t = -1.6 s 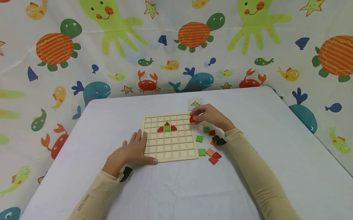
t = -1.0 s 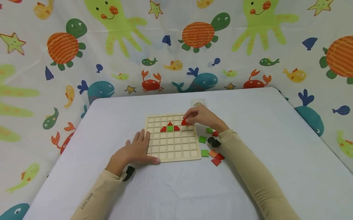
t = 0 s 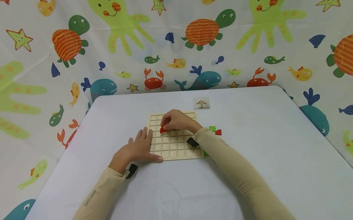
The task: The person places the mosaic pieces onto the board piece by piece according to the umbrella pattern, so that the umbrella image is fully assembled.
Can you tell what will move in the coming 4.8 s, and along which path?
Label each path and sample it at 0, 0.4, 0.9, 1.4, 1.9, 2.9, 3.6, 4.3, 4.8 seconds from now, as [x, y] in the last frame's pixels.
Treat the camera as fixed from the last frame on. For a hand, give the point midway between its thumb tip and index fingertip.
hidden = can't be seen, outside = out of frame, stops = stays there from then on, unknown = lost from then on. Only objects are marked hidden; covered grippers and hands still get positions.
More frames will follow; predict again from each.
green square mosaic piece: [212, 128] [212, 128] [212, 128] [212, 128] [212, 128] [212, 128] [212, 127] [211, 124] [213, 120]
right hand: [160, 128] [155, 130] [155, 133] [155, 134] [172, 125] [211, 122] [209, 126] [210, 123] [211, 119]

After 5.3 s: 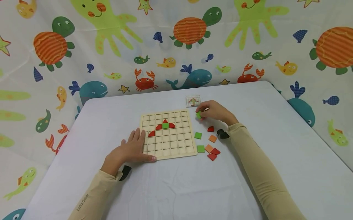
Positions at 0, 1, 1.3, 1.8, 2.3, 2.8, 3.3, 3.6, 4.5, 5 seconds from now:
green square mosaic piece: [199, 115] [173, 117] [168, 118] [156, 127] [157, 132] stops
right hand: [195, 114] [171, 114] [165, 116] [153, 125] [155, 130] [155, 131] [155, 131] [154, 131] [168, 124] [195, 132]

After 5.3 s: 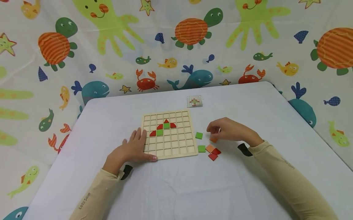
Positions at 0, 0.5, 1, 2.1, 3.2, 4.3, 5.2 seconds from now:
orange square mosaic piece: [214, 139] [213, 139] [212, 138] [175, 114] [166, 129] stops
right hand: [206, 137] [209, 141] [208, 140] [172, 111] [163, 128] [163, 129] [164, 122]

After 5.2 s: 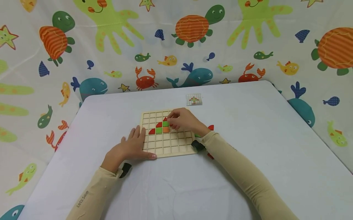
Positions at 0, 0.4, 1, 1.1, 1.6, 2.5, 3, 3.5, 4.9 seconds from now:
green square mosaic piece: [199, 134] [199, 134] [199, 134] [199, 134] [198, 133] [197, 125] [197, 122] [198, 118] [179, 122]
right hand: [164, 121] [173, 120] [188, 123] [191, 125] [193, 132] [192, 126] [193, 123] [193, 121] [177, 121]

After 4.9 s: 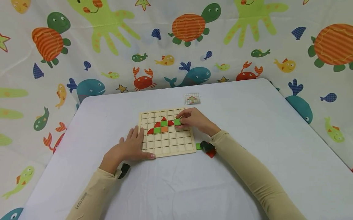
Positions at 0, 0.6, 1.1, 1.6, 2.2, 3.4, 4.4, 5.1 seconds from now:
green square mosaic piece: [177, 122] [175, 126] [173, 127] stops
red quarter-circle mosaic piece: [210, 127] [210, 127] [210, 127] [210, 127] [210, 127] [210, 127] [208, 125] [205, 118]
right hand: [175, 120] [172, 124] [170, 124] [170, 125] [169, 124] [185, 117] [205, 124] [200, 122]

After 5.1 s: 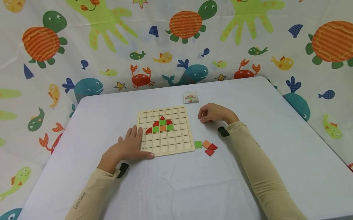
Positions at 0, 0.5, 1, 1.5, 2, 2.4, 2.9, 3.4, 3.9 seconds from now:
red quarter-circle mosaic piece: [203, 117] [195, 114] [185, 116] [180, 120] [177, 126] stops
right hand: [198, 120] [191, 113] [181, 114] [176, 119] [175, 124] stops

